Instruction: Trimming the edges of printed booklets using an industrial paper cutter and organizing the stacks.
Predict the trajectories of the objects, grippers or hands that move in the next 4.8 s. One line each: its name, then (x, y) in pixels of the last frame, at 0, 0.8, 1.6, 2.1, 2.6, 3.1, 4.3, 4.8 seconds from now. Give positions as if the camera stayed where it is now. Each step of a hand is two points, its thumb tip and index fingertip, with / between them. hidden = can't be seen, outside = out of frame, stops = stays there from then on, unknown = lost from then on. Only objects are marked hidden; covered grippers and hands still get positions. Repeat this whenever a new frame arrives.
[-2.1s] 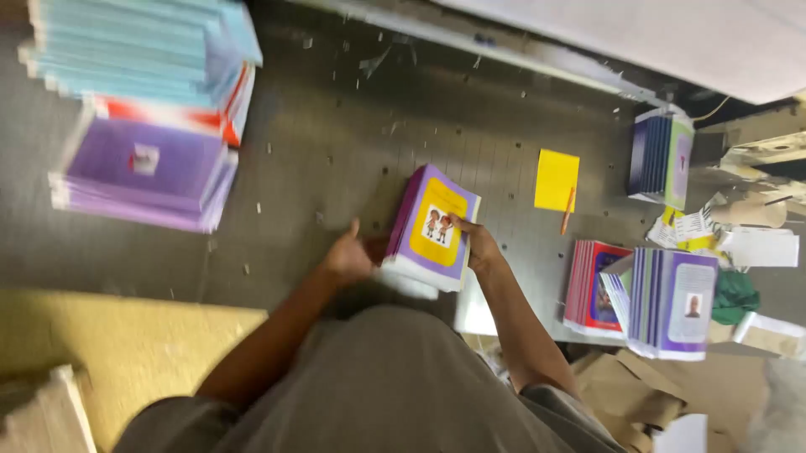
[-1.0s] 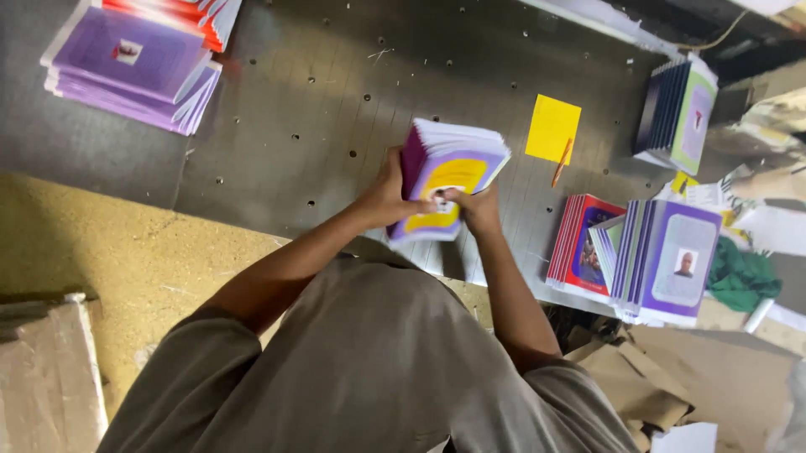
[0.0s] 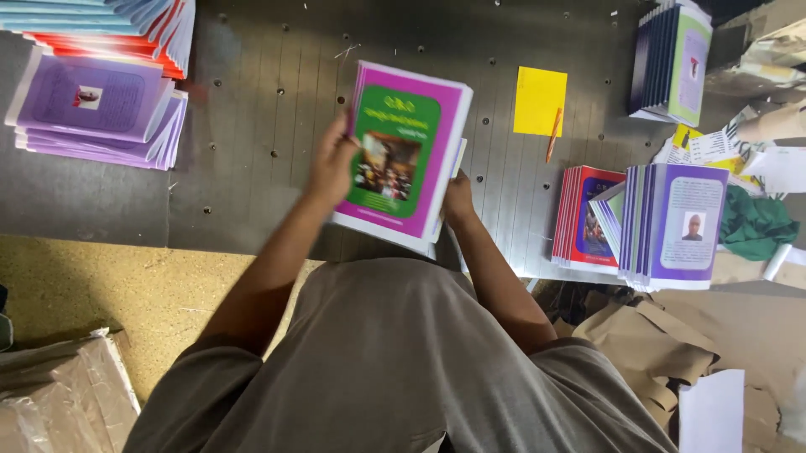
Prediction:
stack of magenta and purple booklets: (401, 154) (421, 146) (397, 163) (405, 169) (370, 158) (381, 151) stops
left hand: (366, 146)/(366, 115) (388, 177)/(374, 101) (365, 191)/(365, 139) (381, 188)/(359, 173) (356, 188)/(322, 133) (362, 162)/(349, 141) (376, 170)/(357, 140) (375, 176)/(355, 145)
right hand: (436, 162)/(431, 164) (413, 181)/(446, 133) (412, 164)/(410, 143) (396, 175)/(381, 168) (386, 173)/(389, 138) (399, 162)/(414, 138) (402, 174)/(412, 152) (412, 174)/(415, 159)

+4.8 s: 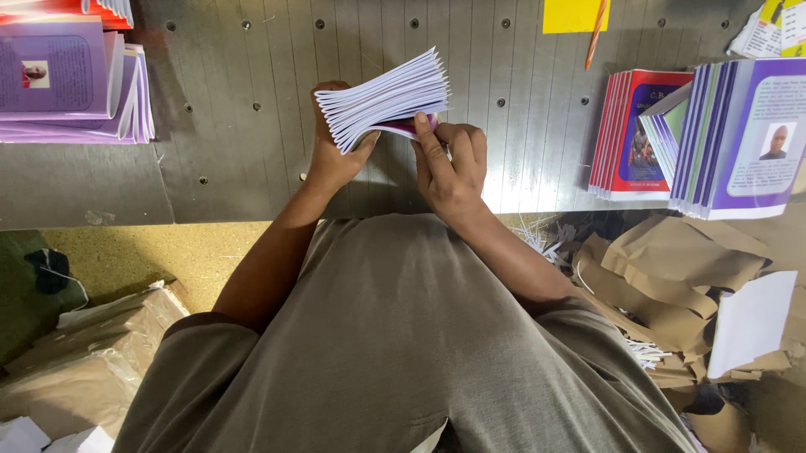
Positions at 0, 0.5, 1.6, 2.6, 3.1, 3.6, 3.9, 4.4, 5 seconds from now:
stack of magenta and purple booklets: (383, 101) (382, 102) (384, 103) (385, 103) (383, 106) (383, 108) (381, 109) (384, 115) (367, 119)
left hand: (379, 128)/(348, 95) (378, 132)/(354, 98) (377, 133)/(350, 94) (375, 130)/(349, 93) (374, 132)/(345, 97) (372, 131)/(342, 94) (374, 135)/(345, 101) (371, 135)/(342, 105) (360, 124)/(331, 93)
right hand: (420, 130)/(422, 115) (430, 130)/(418, 125) (429, 129)/(428, 130) (410, 121)/(442, 112) (415, 115)/(429, 109) (426, 112)/(413, 90) (414, 108)/(414, 84) (408, 130)/(413, 83) (398, 119)/(390, 92)

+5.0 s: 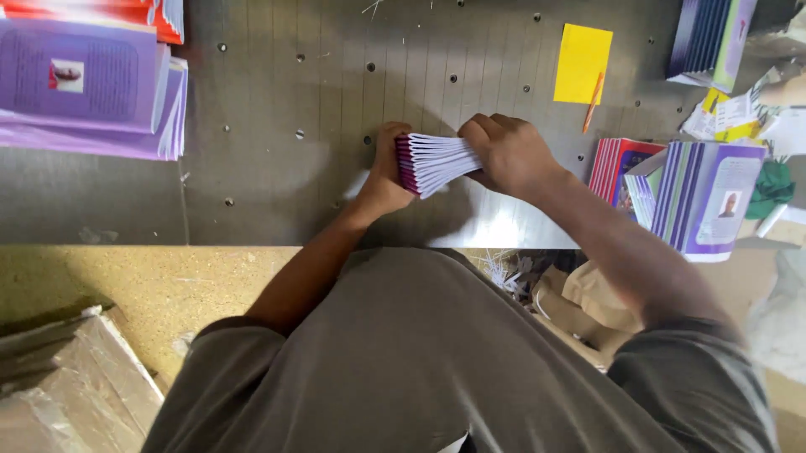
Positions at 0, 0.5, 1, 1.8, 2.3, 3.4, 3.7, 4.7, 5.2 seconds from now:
stack of magenta and purple booklets: (441, 162) (422, 161) (406, 144) outside outside outside outside outside hidden
left hand: (434, 166)/(414, 137) (399, 144)/(384, 148) (373, 158)/(355, 173) unknown
right hand: (464, 164)/(468, 142) (459, 163)/(459, 141) (421, 141)/(426, 140) outside outside outside outside outside (460, 147)/(491, 127)

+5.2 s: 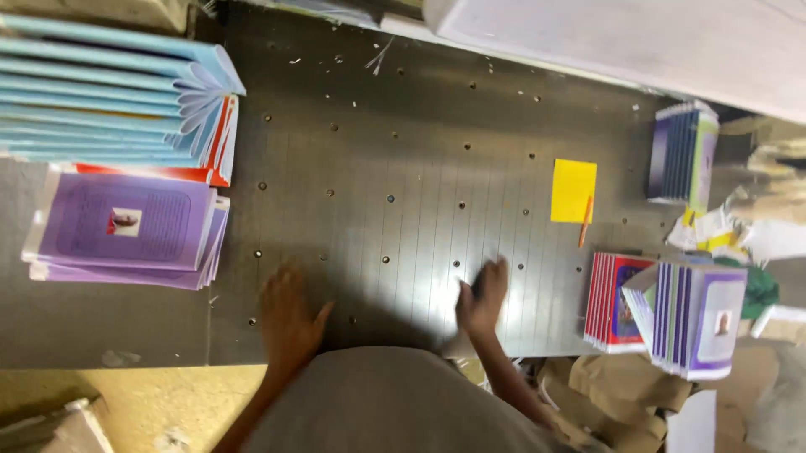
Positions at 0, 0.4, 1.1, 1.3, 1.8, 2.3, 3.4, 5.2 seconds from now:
stack of magenta and purple booklets: hidden hidden hidden hidden hidden hidden (409, 37) (424, 56)
left hand: (329, 298)/(291, 271) (282, 354)/(293, 341) (301, 339)/(316, 346) (312, 331)/(311, 350) (302, 328)/(299, 353) (298, 361)/(293, 395) (355, 204)/(314, 174) unknown
right hand: (465, 283)/(492, 265) (581, 361)/(578, 340) (624, 371)/(618, 349) (628, 354)/(616, 336) (627, 341)/(611, 335) (534, 373)/(526, 391) (430, 55)/(426, 52) (482, 79)/(482, 85)

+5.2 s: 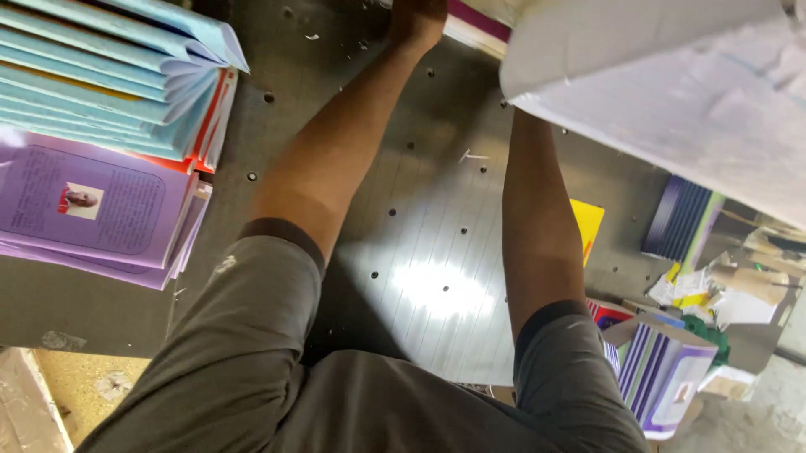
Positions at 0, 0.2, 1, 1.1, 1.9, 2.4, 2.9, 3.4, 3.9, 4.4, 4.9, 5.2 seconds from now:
stack of magenta and purple booklets: (476, 28) (477, 51) (324, 367) (329, 382) (415, 281) (433, 249) (498, 65) (495, 67) (496, 57) (496, 49) (480, 15) (485, 5)
right hand: (534, 70)/(531, 76) (508, 77)/(515, 79) (340, 375)/(333, 341) outside/(321, 444) (437, 299)/(441, 272) (474, 242)/(480, 248) (534, 86)/(530, 83) (532, 88)/(529, 95) (534, 71)/(536, 74) (513, 104)/(528, 79) (526, 65)/(533, 69) (520, 40)/(519, 40)

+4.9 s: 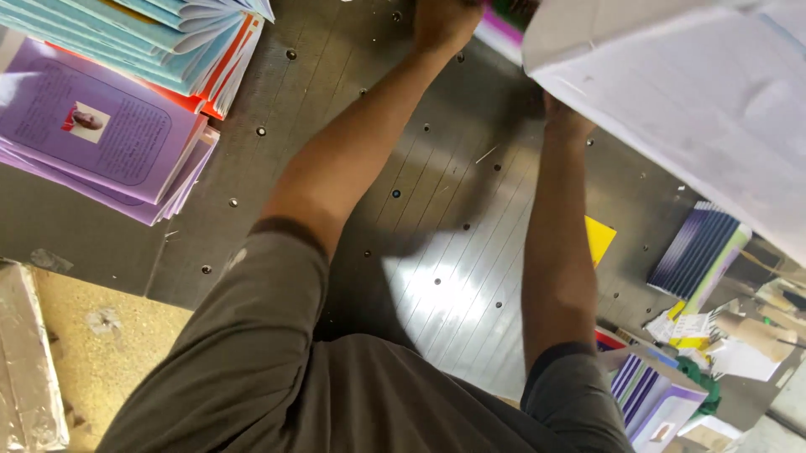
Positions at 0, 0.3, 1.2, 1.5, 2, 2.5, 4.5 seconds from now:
stack of magenta and purple booklets: (501, 31) (509, 22) (521, 26) (501, 13) hidden hidden hidden
left hand: (457, 42)/(439, 47) (462, 22)/(448, 21) (505, 22)/(503, 13) (492, 82)/(504, 44) (257, 314)/(210, 285) (263, 315)/(259, 317) (257, 332)/(242, 356)
right hand: (543, 91)/(550, 96) (542, 63)/(542, 63) (531, 50)/(564, 59) (495, 90)/(519, 72) (484, 383)/(503, 391) (538, 391)/(552, 390) (513, 415)/(504, 420)

